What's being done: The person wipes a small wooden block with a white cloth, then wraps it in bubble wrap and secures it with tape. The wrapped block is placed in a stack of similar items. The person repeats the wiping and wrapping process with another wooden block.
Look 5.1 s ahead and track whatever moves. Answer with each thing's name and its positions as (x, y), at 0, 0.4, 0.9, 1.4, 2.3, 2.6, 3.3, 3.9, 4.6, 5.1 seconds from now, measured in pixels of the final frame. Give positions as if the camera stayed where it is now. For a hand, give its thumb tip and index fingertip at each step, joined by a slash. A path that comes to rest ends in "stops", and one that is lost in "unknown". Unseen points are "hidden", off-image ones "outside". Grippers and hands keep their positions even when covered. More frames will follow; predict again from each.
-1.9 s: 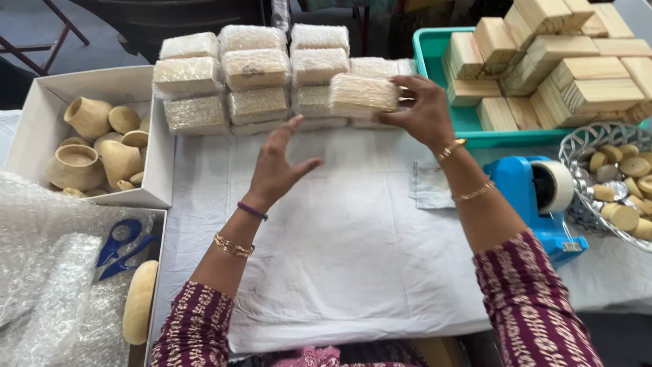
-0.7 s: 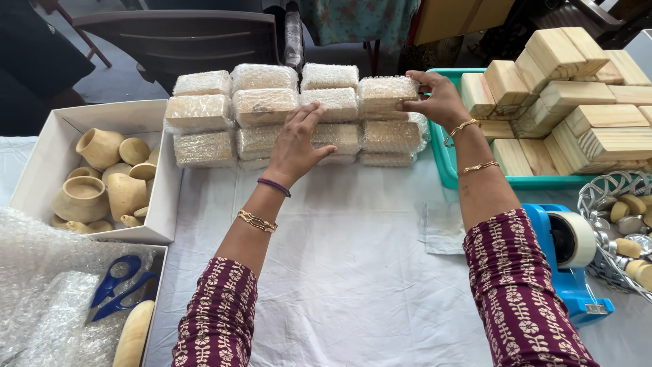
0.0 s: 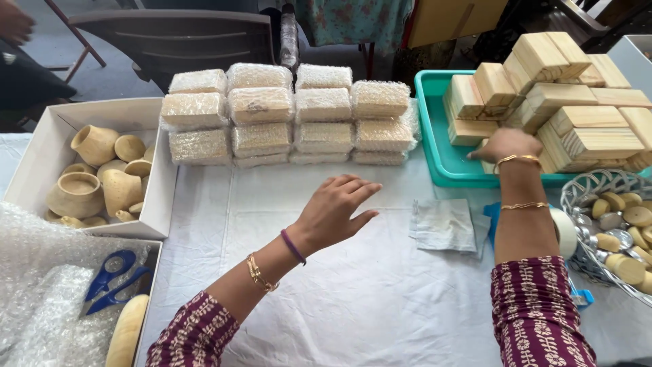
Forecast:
wooden block with swivel lid: (545, 161) (534, 156) (521, 150) (509, 144) (324, 258) (329, 252) (328, 249) (331, 258) (339, 239) (326, 250)
small white cloth: (446, 225) (446, 225) (446, 225) (446, 225) (431, 224) (405, 207) (354, 202) (374, 201) (325, 216) (355, 200)
left hand: (378, 215)/(378, 185) (384, 278)/(389, 253) (361, 265)/(366, 240) (360, 264)/(363, 241) (342, 235)/(333, 201) (343, 236)/(334, 201) (344, 235)/(330, 206) (340, 233)/(334, 201) (338, 226)/(332, 217) (345, 232)/(335, 213)
right hand: (466, 158)/(495, 145) (483, 143)/(493, 128) (482, 132)/(509, 121) (497, 156)/(529, 135) (431, 229)/(444, 207) (413, 200)/(411, 195) (354, 204)/(359, 206) (378, 183)/(382, 183) (329, 216)/(336, 212) (361, 191)/(369, 199)

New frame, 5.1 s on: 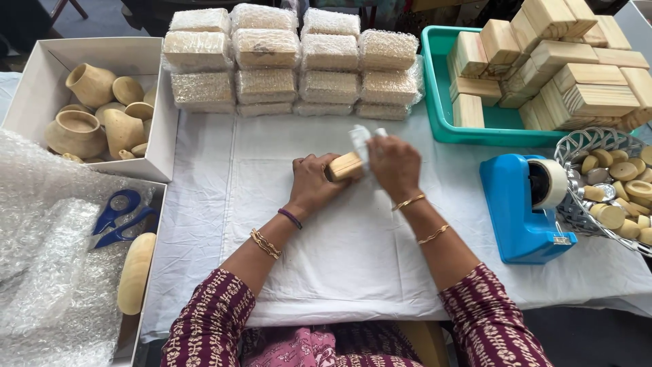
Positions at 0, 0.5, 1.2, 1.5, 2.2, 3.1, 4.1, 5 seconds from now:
wooden block with swivel lid: (348, 165) (358, 159) (349, 166) (357, 158) (345, 156) (349, 157) (306, 157) (335, 174)
small white cloth: (365, 145) (336, 166) (382, 148) (341, 155) (373, 145) (374, 171) (379, 194) (330, 178)
left hand: (350, 182)/(341, 163) (346, 184)/(335, 162) (349, 164)/(339, 159) (348, 179)/(338, 159) (349, 172)/(334, 150) (358, 164)/(338, 129) (264, 117)/(304, 103) (308, 131)/(346, 129)
right hand: (368, 141)/(375, 150) (338, 166)/(345, 167) (381, 134)/(385, 133) (345, 155)/(351, 157) (377, 134)/(376, 135) (354, 165)/(349, 150) (354, 201)/(348, 183) (333, 168)/(332, 163)

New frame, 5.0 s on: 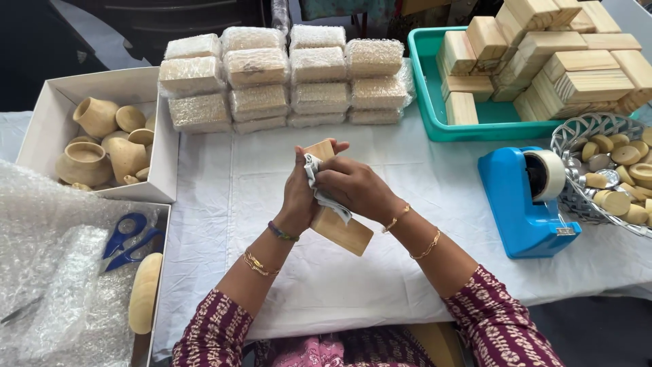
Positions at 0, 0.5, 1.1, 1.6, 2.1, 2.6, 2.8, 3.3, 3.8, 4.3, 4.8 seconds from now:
wooden block with swivel lid: (328, 183) (330, 174) (334, 183) (341, 182) (331, 192) (339, 181) (344, 182) (339, 181) (329, 178) (342, 177) (340, 178)
small white cloth: (324, 188) (382, 132) (344, 156) (326, 178) (339, 166) (447, 150) (461, 184) (476, 186) stops
small metal cup: hidden hidden hidden hidden hidden hidden hidden hidden (574, 153) (405, 166) (356, 169)
left hand: (297, 145)/(335, 139) (368, 218)/(373, 193) (324, 199)/(311, 163) (329, 199)/(327, 170) (335, 193)/(330, 163) (339, 196)/(333, 164) (337, 199)/(336, 166) (325, 201)/(332, 161) (306, 186)/(315, 159) (344, 197)/(323, 157) (344, 197)/(326, 157)
right hand: (325, 179)/(323, 174) (392, 121)/(387, 121) (355, 147)/(348, 139) (323, 186)/(331, 182) (350, 168)/(347, 166) (450, 138)/(458, 144) (455, 164)/(461, 146) (577, 159)/(582, 147) (572, 157)/(574, 159) (402, 176)/(404, 167) (358, 175)/(357, 169)

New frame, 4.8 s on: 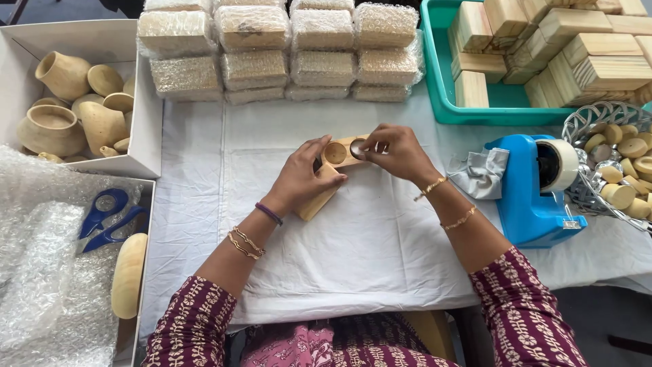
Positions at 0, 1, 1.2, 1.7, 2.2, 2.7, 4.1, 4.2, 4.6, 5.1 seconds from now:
wooden block with swivel lid: (342, 158) (357, 160) (353, 160) (329, 166) (354, 160) (360, 156) (384, 171) (390, 170) (406, 168) (406, 168)
small metal cup: hidden (583, 152) (581, 114) (335, 155) (340, 150) hidden hidden hidden hidden hidden
strip of bubble wrap: (39, 262) (39, 262) (39, 262) (39, 262) (39, 262) (39, 262) (249, 137) (318, 113) (382, 123) (385, 132)
left hand: (346, 179)/(328, 134) (346, 179)/(334, 133) (346, 179)/(332, 134) (342, 179)/(331, 133) (335, 218)/(336, 172) (362, 171)/(345, 143) (241, 155)/(233, 132) (297, 135)/(292, 117) (354, 136)/(359, 128) (341, 124)/(335, 128)
right hand: (361, 155)/(360, 149) (585, 162)/(593, 151) (586, 122)/(596, 113) (349, 164)/(343, 163) (364, 173)/(362, 140) (380, 181)/(369, 114) (392, 176)/(387, 143) (406, 180)/(398, 147) (368, 134)/(369, 112) (391, 123)/(390, 119)

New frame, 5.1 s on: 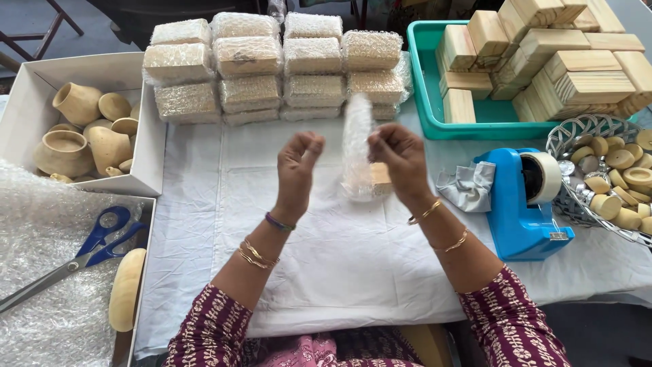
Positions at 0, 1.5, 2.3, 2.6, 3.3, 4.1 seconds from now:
strip of bubble wrap: (358, 148) (303, 172) (300, 166) (290, 121) (299, 199) (323, 181)
left hand: (325, 142)/(321, 146) (237, 175)/(237, 178) (289, 122)/(276, 117) (261, 99)/(258, 102) (310, 191)/(306, 170) (350, 182)/(338, 149)
right hand: (374, 139)/(373, 136) (379, 160)/(380, 156) (282, 163)/(312, 109) (313, 87)/(321, 88) (342, 239)/(328, 225) (372, 194)/(378, 152)

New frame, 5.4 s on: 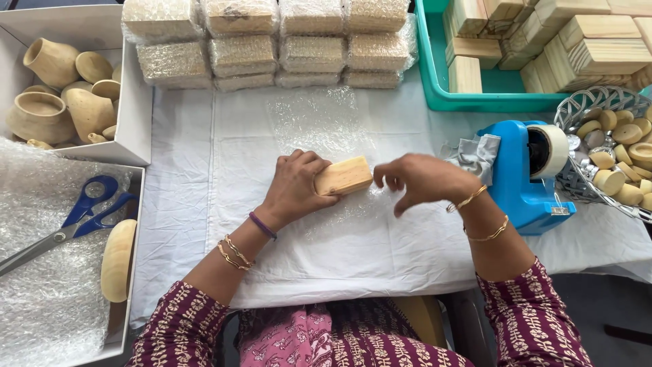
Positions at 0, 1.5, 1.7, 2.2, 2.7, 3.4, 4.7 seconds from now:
wooden block with swivel lid: (343, 176) (345, 186) (346, 187) (343, 188) (346, 187) (346, 186) (338, 189)
strip of bubble wrap: (326, 153) (346, 144) stops
piece of clear tape: hidden hidden hidden hidden (565, 179) (563, 206) (363, 150)
left hand: (338, 201)/(329, 168) (339, 177)/(329, 176) stops
right hand: (389, 213)/(382, 186) (368, 187)/(378, 185) (360, 179)/(366, 167) (493, 145)/(501, 145) (570, 188)/(571, 189) (568, 233)/(568, 237) (362, 148)/(358, 145)

